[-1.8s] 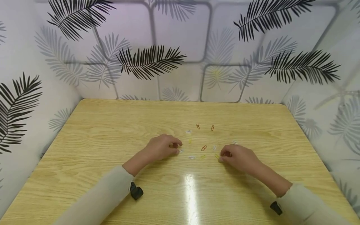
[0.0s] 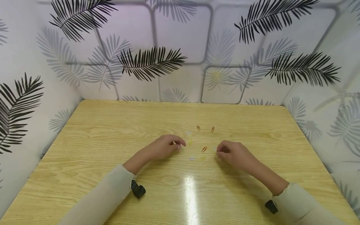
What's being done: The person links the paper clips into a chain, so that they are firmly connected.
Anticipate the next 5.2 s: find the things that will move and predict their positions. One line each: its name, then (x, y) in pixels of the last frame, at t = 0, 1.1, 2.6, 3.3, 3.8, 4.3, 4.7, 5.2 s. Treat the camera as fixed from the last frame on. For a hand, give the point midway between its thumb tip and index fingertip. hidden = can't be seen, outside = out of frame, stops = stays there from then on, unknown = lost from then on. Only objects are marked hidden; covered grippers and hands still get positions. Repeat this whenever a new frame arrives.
white paper clip: (182, 146) (195, 125) (196, 123) (201, 130) hidden hidden hidden hidden
yellow paper clip: (216, 154) (205, 129) (204, 125) (206, 128) (205, 130) (198, 128) stops
left hand: (184, 143) (194, 125) (192, 123) (200, 129) (200, 130) (195, 128) (194, 131) (192, 129)
right hand: (215, 151) (206, 130) (207, 128) (208, 131) (208, 132) (204, 141) (200, 153) (191, 156)

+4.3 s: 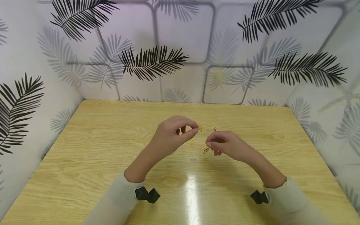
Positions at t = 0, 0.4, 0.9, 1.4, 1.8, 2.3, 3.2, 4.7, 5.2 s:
white paper clip: (193, 161) (193, 161) (193, 161) (195, 137) (197, 132) (200, 130) (202, 138) (197, 130) (197, 130)
right hand: (206, 142) (202, 154) (193, 157) (192, 143) (199, 134) (204, 130) (206, 132) (203, 147) (203, 156)

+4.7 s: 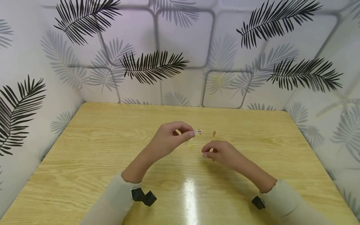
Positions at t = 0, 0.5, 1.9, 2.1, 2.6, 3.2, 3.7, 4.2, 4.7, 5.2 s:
white paper clip: (197, 132) (197, 132) (198, 134) (199, 135) (199, 135) (200, 134) (200, 136) (200, 134) (200, 134) (201, 138)
yellow paper clip: (204, 163) (204, 163) (204, 136) (205, 137) (208, 136) (205, 135) (204, 136) (204, 135) (208, 133) (205, 136)
left hand: (194, 133) (194, 133) (194, 134) (195, 135) (195, 134) (196, 134) (197, 136) (195, 134) (197, 135) (201, 138)
right hand: (202, 150) (203, 159) (205, 134) (206, 134) (208, 132) (206, 134) (204, 136) (206, 134) (210, 132) (207, 134)

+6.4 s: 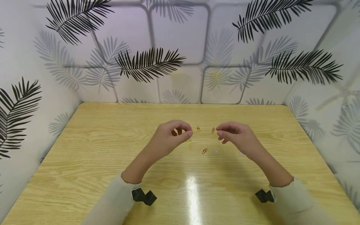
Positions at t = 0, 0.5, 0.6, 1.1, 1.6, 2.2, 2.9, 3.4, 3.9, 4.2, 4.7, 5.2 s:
white paper clip: (215, 151) (215, 151) (215, 151) (216, 152) (210, 141) (205, 138) (202, 136) (203, 134) (198, 134) (197, 132) (195, 133) (194, 132)
right hand: (215, 131) (213, 143) (213, 144) (215, 148) (210, 138) (206, 135) (205, 133) (205, 131) (201, 131) (201, 131) (204, 143) (205, 148)

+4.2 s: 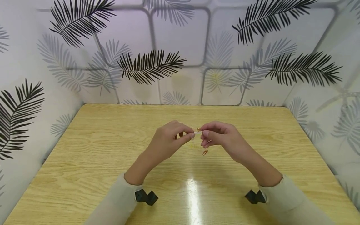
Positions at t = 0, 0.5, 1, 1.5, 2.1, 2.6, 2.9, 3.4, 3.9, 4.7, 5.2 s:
red paper clip: (205, 153) (205, 153) (205, 152) (202, 142) (204, 133) (200, 135) (199, 136) (199, 136) (199, 135) (202, 131) (203, 131)
right hand: (201, 132) (205, 144) (206, 149) (204, 141) (206, 132) (202, 133) (201, 135) (201, 135) (201, 133) (204, 129) (205, 130)

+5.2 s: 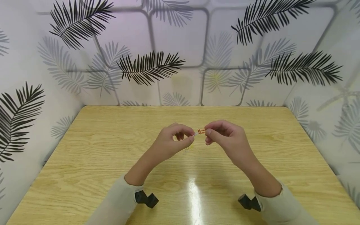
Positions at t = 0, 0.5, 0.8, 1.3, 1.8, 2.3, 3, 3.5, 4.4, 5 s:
red paper clip: (202, 131) (199, 133) (195, 131) (196, 131) (196, 132) (198, 134) (199, 135) stops
white paper clip: hidden hidden hidden (244, 156) (244, 156) (244, 157) (231, 149) (218, 151) (207, 131) (203, 132)
right hand: (204, 130) (202, 132) (211, 125) (229, 137) (238, 150) (238, 153) (227, 147) (218, 148) (209, 131) (206, 133)

